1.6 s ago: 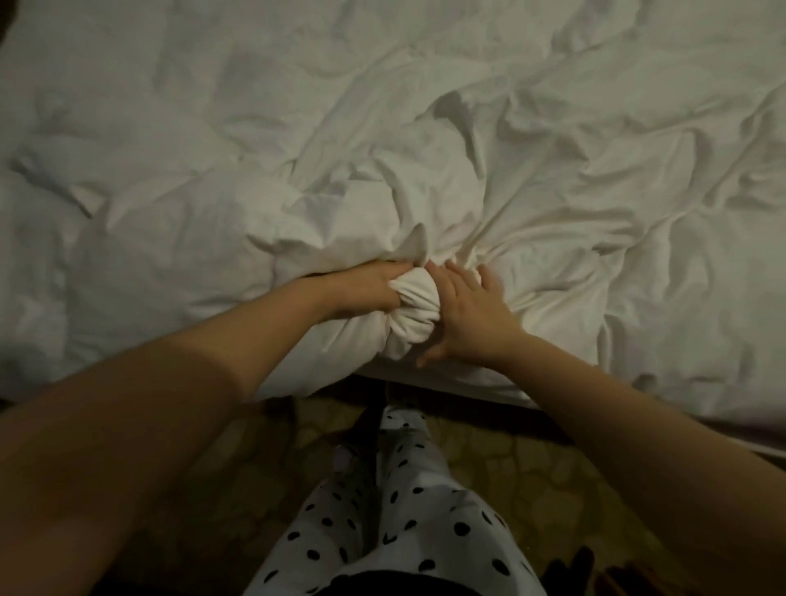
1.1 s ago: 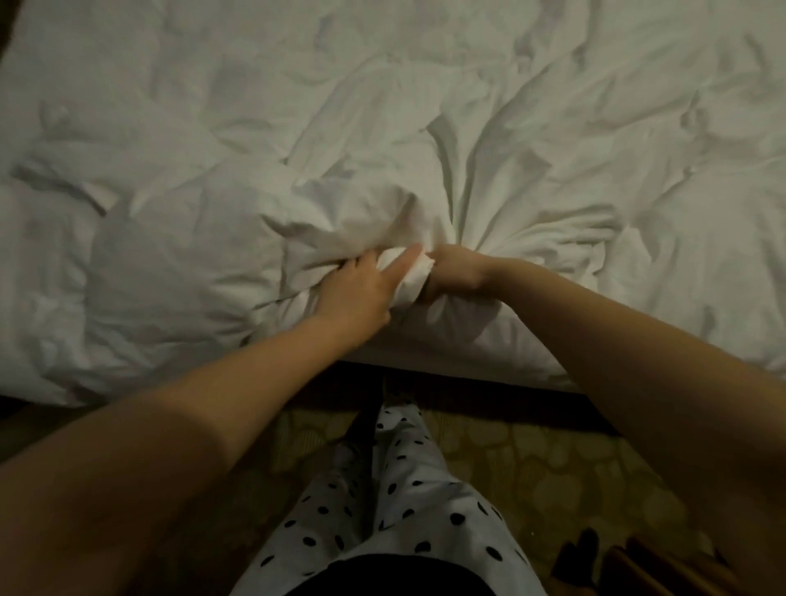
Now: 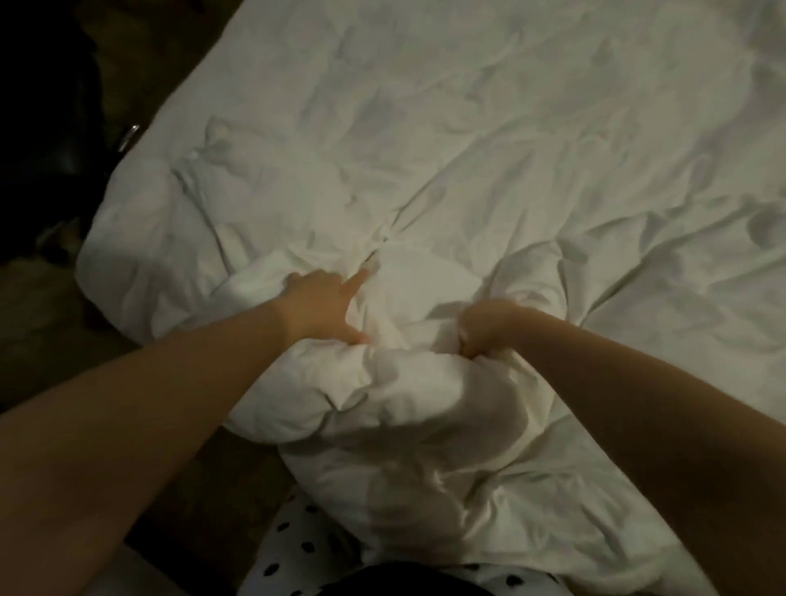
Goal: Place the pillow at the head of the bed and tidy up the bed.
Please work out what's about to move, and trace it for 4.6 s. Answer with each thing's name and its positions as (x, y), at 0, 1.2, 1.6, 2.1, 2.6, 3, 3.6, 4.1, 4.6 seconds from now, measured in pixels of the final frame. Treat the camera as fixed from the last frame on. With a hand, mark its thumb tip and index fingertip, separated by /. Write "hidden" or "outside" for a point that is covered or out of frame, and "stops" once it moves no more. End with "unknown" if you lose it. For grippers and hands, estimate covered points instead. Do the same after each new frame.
white duvet: (491, 246) (522, 190) (522, 190) (522, 190) (522, 190) (496, 204) (513, 160) (488, 74) (477, 10)
left hand: (372, 338)/(367, 266) outside outside outside outside outside outside outside outside
right hand: (456, 361)/(459, 339) outside outside outside (267, 16)/(305, 13) (321, 82)/(354, 84) outside outside outside

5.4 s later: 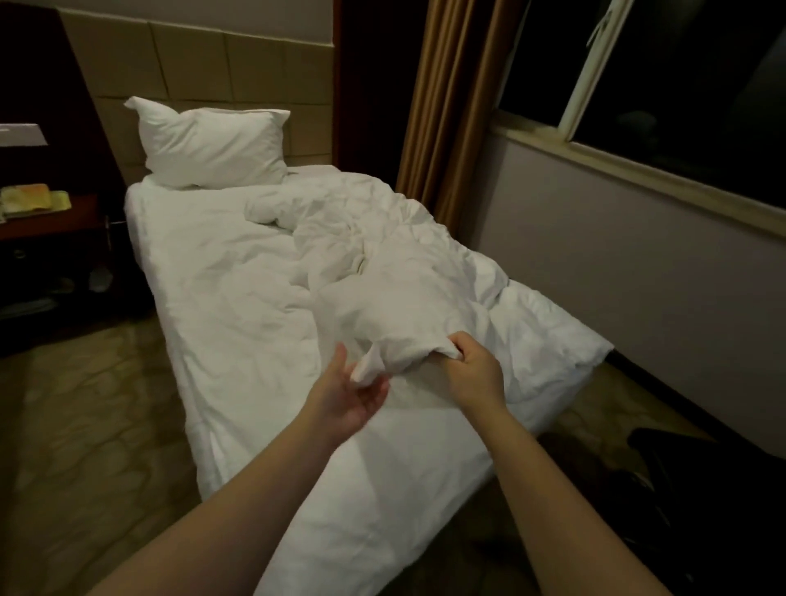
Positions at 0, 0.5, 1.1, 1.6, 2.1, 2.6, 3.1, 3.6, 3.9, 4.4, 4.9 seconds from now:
white duvet: (362, 289) (349, 309) (340, 335) (359, 435) (364, 338) (353, 317) (331, 331) (322, 320) (325, 318) (345, 324) (409, 232)
left hand: (353, 347)/(380, 360) (315, 418)/(326, 403) outside/(268, 576) outside (343, 500)/(348, 502) (297, 530)/(315, 538) (288, 549)/(304, 548) (280, 511)/(302, 506) (271, 486)/(300, 498) (326, 535)/(326, 527) (377, 269)/(378, 257)
right hand: (436, 348)/(448, 364) (301, 448)/(322, 408) outside/(288, 595) outside (376, 398)/(388, 395) (291, 524)/(295, 534) (287, 533)/(291, 559) (278, 507)/(271, 486) (285, 504)/(280, 489) (361, 494)/(335, 514) (424, 241)/(419, 239)

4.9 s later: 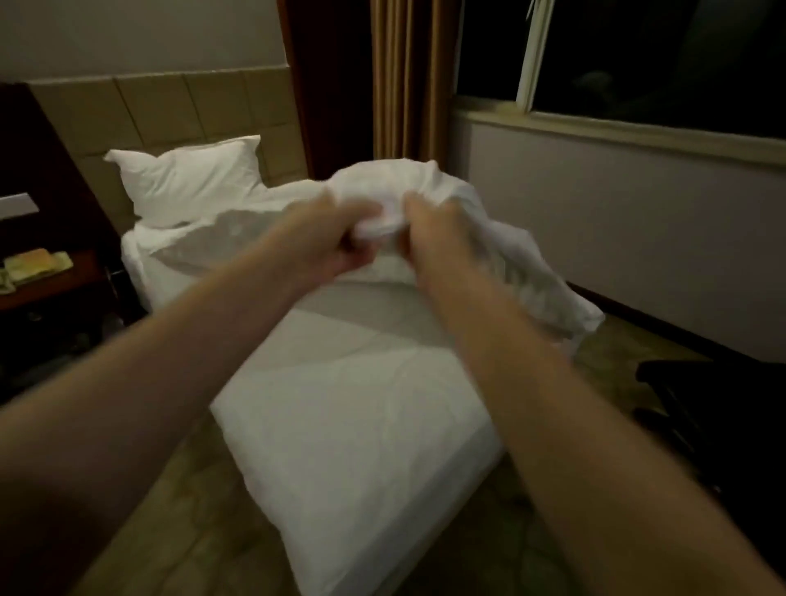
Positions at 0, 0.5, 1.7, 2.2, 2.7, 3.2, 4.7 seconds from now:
white duvet: (393, 215) (326, 358) (371, 334) (371, 330) (373, 331) (381, 329) (414, 286)
left hand: (372, 230)/(371, 218) outside (340, 511)/(349, 515) (327, 514)/(326, 521) (385, 474)/(382, 475) (366, 460)/(365, 467) (464, 344)/(455, 353)
right hand: (404, 204)/(401, 205) outside (338, 493)/(337, 514) (382, 442)/(383, 461) (380, 441)/(373, 461) (406, 416)/(407, 440) (499, 320)/(493, 338)

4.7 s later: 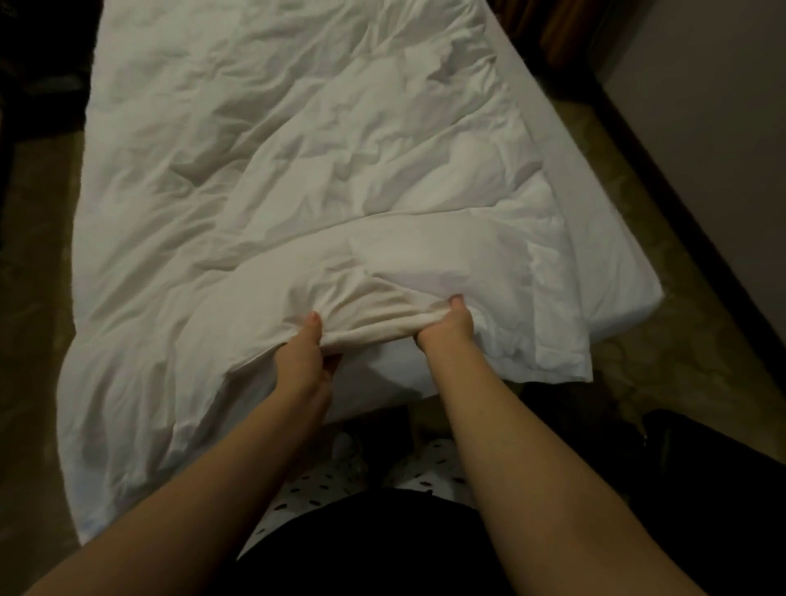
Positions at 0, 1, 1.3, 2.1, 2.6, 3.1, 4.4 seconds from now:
white duvet: (307, 172) (437, 167) (425, 174) (481, 189) (523, 164) (519, 188) (405, 125)
left hand: (321, 314)/(318, 313) (521, 278)/(529, 287) (520, 297)/(508, 300) (623, 292)/(605, 306) (683, 260)/(687, 269) (640, 339)/(656, 341) outside
right hand: (442, 286)/(428, 302) (552, 293)/(543, 287) (597, 269)/(565, 289) (681, 286)/(680, 285) (764, 234)/(753, 236) (760, 310)/(753, 315) outside

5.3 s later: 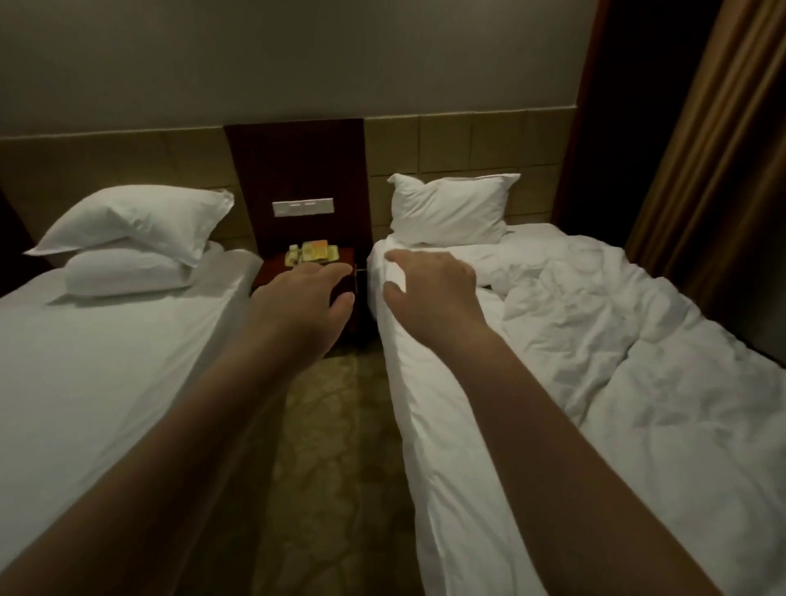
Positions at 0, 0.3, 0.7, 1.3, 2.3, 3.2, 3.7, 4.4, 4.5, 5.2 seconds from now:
white duvet: (602, 381) (602, 381) (602, 381) (602, 381) (512, 269) (448, 189) (437, 206) (434, 242) (431, 245) (422, 209)
left hand: (354, 284)/(350, 250) (320, 183)/(325, 164) (333, 155)/(338, 153) (368, 172)/(369, 179) (452, 255)/(457, 251) (447, 190)/(449, 194) (414, 206)/(413, 208) (395, 244)/(397, 247) (395, 249)/(397, 253) (402, 223)/(405, 226)
right hand: (387, 274)/(384, 249) (320, 211)/(327, 202) (351, 171)/(354, 172) (406, 187)/(408, 184) (466, 269)/(483, 266) (454, 176)/(466, 172) (405, 206)/(412, 211) (402, 244)/(403, 249) (398, 246)/(405, 249) (410, 210)/(412, 214)

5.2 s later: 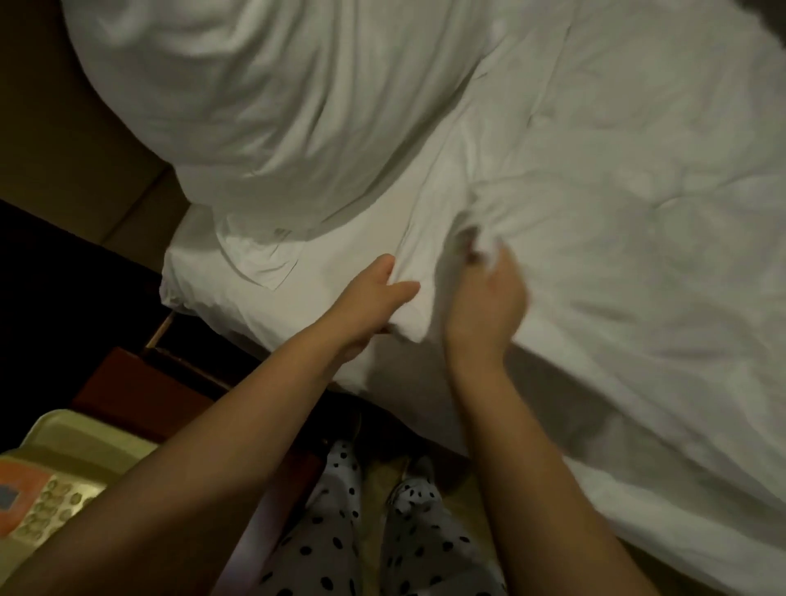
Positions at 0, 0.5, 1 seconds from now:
white duvet: (639, 270) outside outside
left hand: (414, 283)/(414, 276) (552, 238)/(559, 276) outside/(695, 276)
right hand: (471, 244)/(456, 236) (478, 311)/(521, 248) (757, 379)/(694, 354)

